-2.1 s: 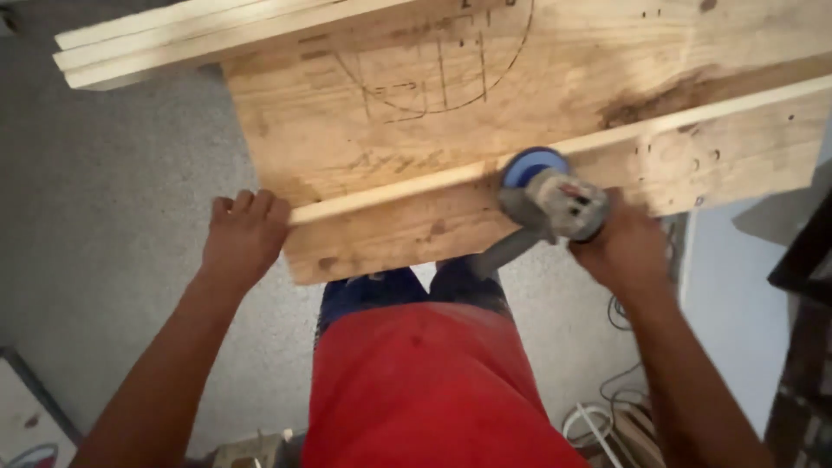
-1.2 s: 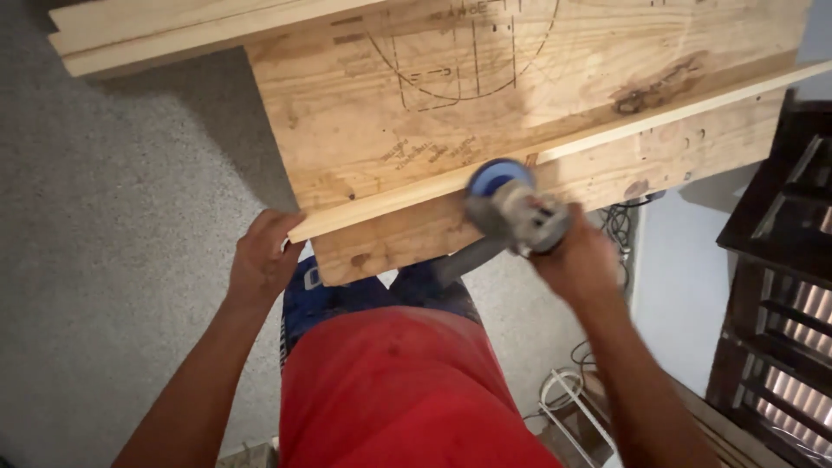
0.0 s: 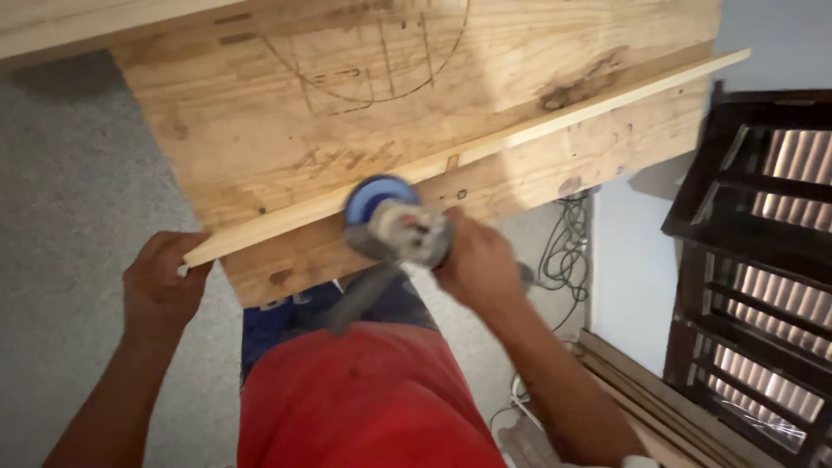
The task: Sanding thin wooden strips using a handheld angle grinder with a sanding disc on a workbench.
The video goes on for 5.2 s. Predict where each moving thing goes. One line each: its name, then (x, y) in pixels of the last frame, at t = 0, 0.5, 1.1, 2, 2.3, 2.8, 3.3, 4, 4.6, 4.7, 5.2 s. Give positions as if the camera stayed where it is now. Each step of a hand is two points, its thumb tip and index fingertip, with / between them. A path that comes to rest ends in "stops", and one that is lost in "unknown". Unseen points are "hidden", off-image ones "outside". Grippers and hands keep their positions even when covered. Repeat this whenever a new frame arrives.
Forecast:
angle grinder with blue sanding disc: (411, 235) (590, 161) (443, 222) (284, 287) (386, 240) (297, 272) (285, 271) (252, 291) (275, 288) (321, 269) (290, 289)
thin wooden strip with a brown knot: (507, 139) (507, 135) (506, 135) (470, 142) (444, 151) (423, 150) (390, 162) (390, 160) (434, 150) (432, 151) (453, 147)
left hand: (206, 257)/(205, 233) (204, 261)/(200, 235) (203, 248)/(198, 234) (211, 250)/(204, 230) (212, 248)/(203, 227) (211, 245)/(205, 225) (203, 248)/(196, 227) (188, 247)/(195, 229) (208, 247)/(205, 226) stops
right hand: (436, 252)/(443, 230) (583, 197)/(602, 152) (465, 247)/(475, 217) (315, 308)/(313, 274) (390, 277)/(413, 246) (315, 301)/(321, 269) (304, 299)/(309, 271) (270, 307)/(273, 290) (296, 315)/(300, 287) (329, 298)/(344, 270) (319, 309)/(316, 274)

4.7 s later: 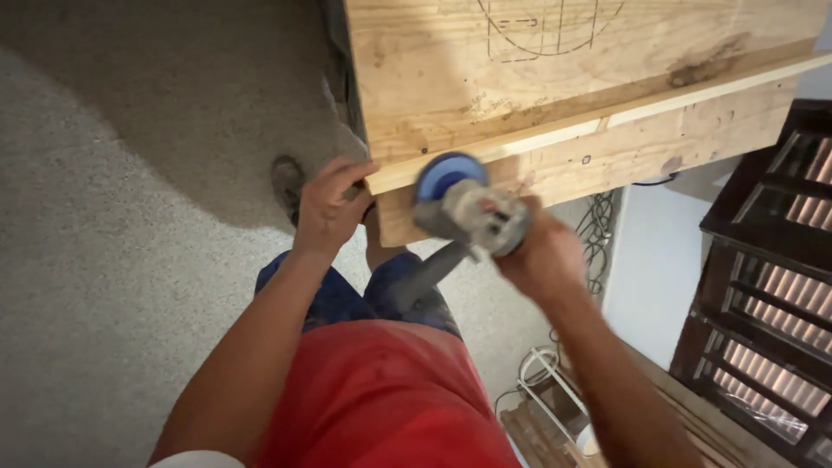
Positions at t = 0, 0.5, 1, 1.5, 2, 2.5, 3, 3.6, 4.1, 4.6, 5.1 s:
angle grinder with blue sanding disc: (486, 218) (456, 234) (627, 177) (506, 205) (617, 170) (731, 147) (626, 172) (747, 133) (763, 123) (763, 118) outside
thin wooden strip with a brown knot: (653, 108) (656, 108) (664, 107) (654, 111) (640, 110) (607, 111) (633, 109) (602, 115) (570, 115) (560, 119) (626, 105)
left hand: (377, 184)/(378, 165) (377, 187)/(373, 168) (373, 192)/(370, 170) (373, 187)/(368, 165) (373, 191)/(370, 172) (382, 195)/(375, 175) (551, 153)/(525, 118) (527, 154)/(517, 123) (515, 156)/(499, 130) (507, 159)/(489, 140) (652, 116)/(644, 85)
right hand: (490, 246)/(514, 220) (479, 256)/(488, 221) (618, 207)/(652, 184) (531, 236)/(544, 193) (632, 201)/(643, 178) (727, 184)/(752, 149) (640, 208)/(657, 167) (755, 162)/(774, 143) (781, 141)/(790, 131) (774, 143)/(784, 138) (816, 180)/(820, 179)

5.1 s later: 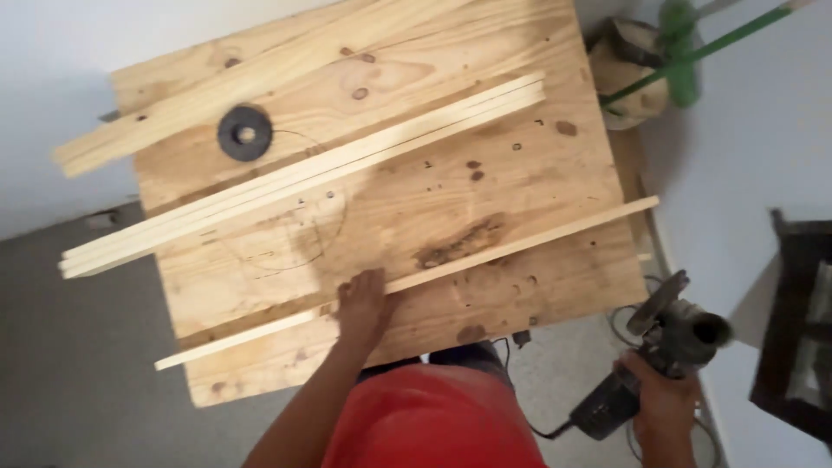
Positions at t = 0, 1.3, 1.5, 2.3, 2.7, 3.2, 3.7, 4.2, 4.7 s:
angle grinder with blue sanding disc: (660, 360) outside outside (621, 436) (612, 403) (443, 338) (475, 318) (602, 294) (452, 322)
thin wooden strip with a brown knot: (407, 282) (341, 215) stops
thin plain wooden strip: (318, 181) (284, 193) (283, 196) (342, 267) (396, 303) (368, 308) (373, 308) (369, 309) (365, 309)
left hand: (400, 294)/(380, 272) (270, 200)/(272, 198) (285, 200)/(279, 190) (326, 282)/(314, 278) (363, 317)/(360, 309) (368, 323)/(352, 304) stops
right hand: (624, 350)/(641, 348) (573, 455)/(564, 450) (575, 467)/(565, 460) (599, 424)/(609, 401) (581, 399)/(597, 388) (457, 368)/(472, 336) (492, 341)/(503, 325) (607, 328)/(637, 310) (483, 345)/(484, 310)

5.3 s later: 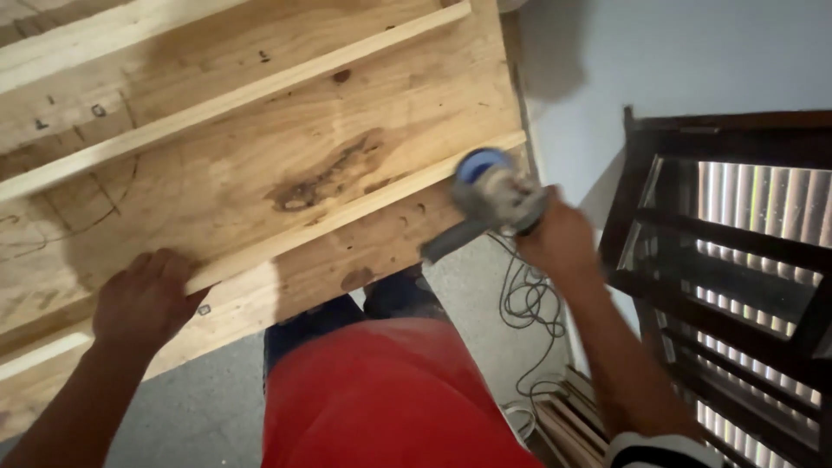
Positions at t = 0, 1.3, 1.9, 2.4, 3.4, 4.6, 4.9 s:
angle grinder with blue sanding disc: (504, 199) (540, 170) (537, 188) (314, 290) (284, 303) (273, 309) (230, 317)
left hand: (208, 293)/(183, 273) (192, 301)/(173, 277) (200, 284)/(195, 256) (213, 288)/(175, 270) (123, 327)/(91, 291) (26, 366)/(3, 353) (24, 365)/(5, 349)
right hand: (517, 234)/(538, 207) (551, 203)/(571, 178) (544, 223)/(569, 194) (353, 308)/(344, 265) (307, 319)/(316, 309) (290, 348)/(314, 300) (249, 356)/(266, 317)

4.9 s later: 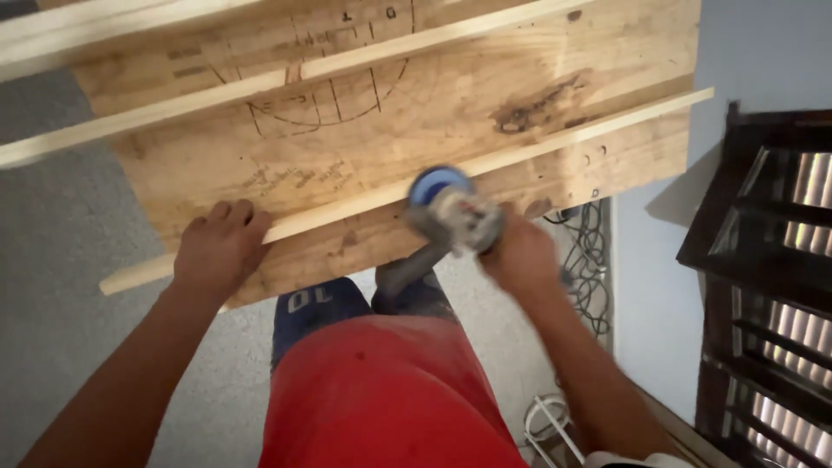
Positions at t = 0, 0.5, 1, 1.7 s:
angle grinder with blue sanding disc: (465, 218) (511, 209) (405, 290) (374, 345)
thin plain wooden strip: (429, 183) (447, 179) (451, 167) (422, 141)
left hand: (267, 246)/(258, 228) (267, 247)/(258, 228) (260, 265)/(242, 228) (306, 365)/(314, 336)
right hand: (484, 254)/(499, 222) (528, 247)/(550, 202) (368, 329)/(424, 292) (374, 437)/(413, 391)

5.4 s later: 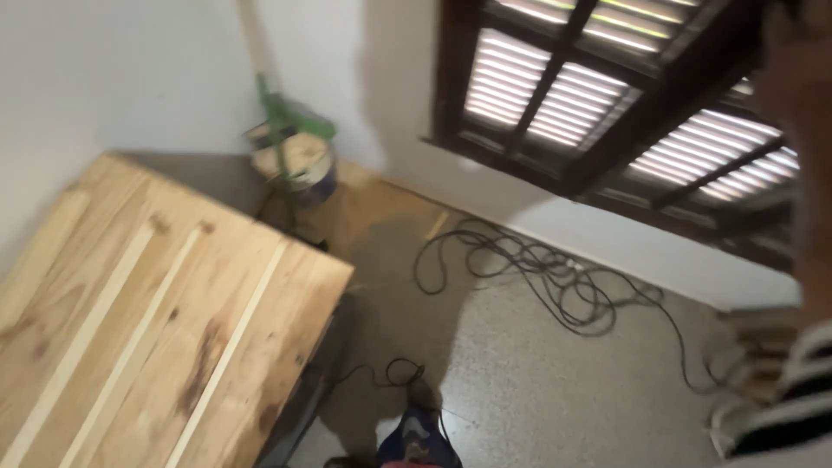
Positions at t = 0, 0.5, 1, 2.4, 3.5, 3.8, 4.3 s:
thin plain wooden strip: (208, 396) (208, 396) (208, 396) (251, 411) (260, 410) (257, 403) (249, 400)
right hand: (744, 75)/(779, 3) outside/(375, 450) outside outside outside outside outside

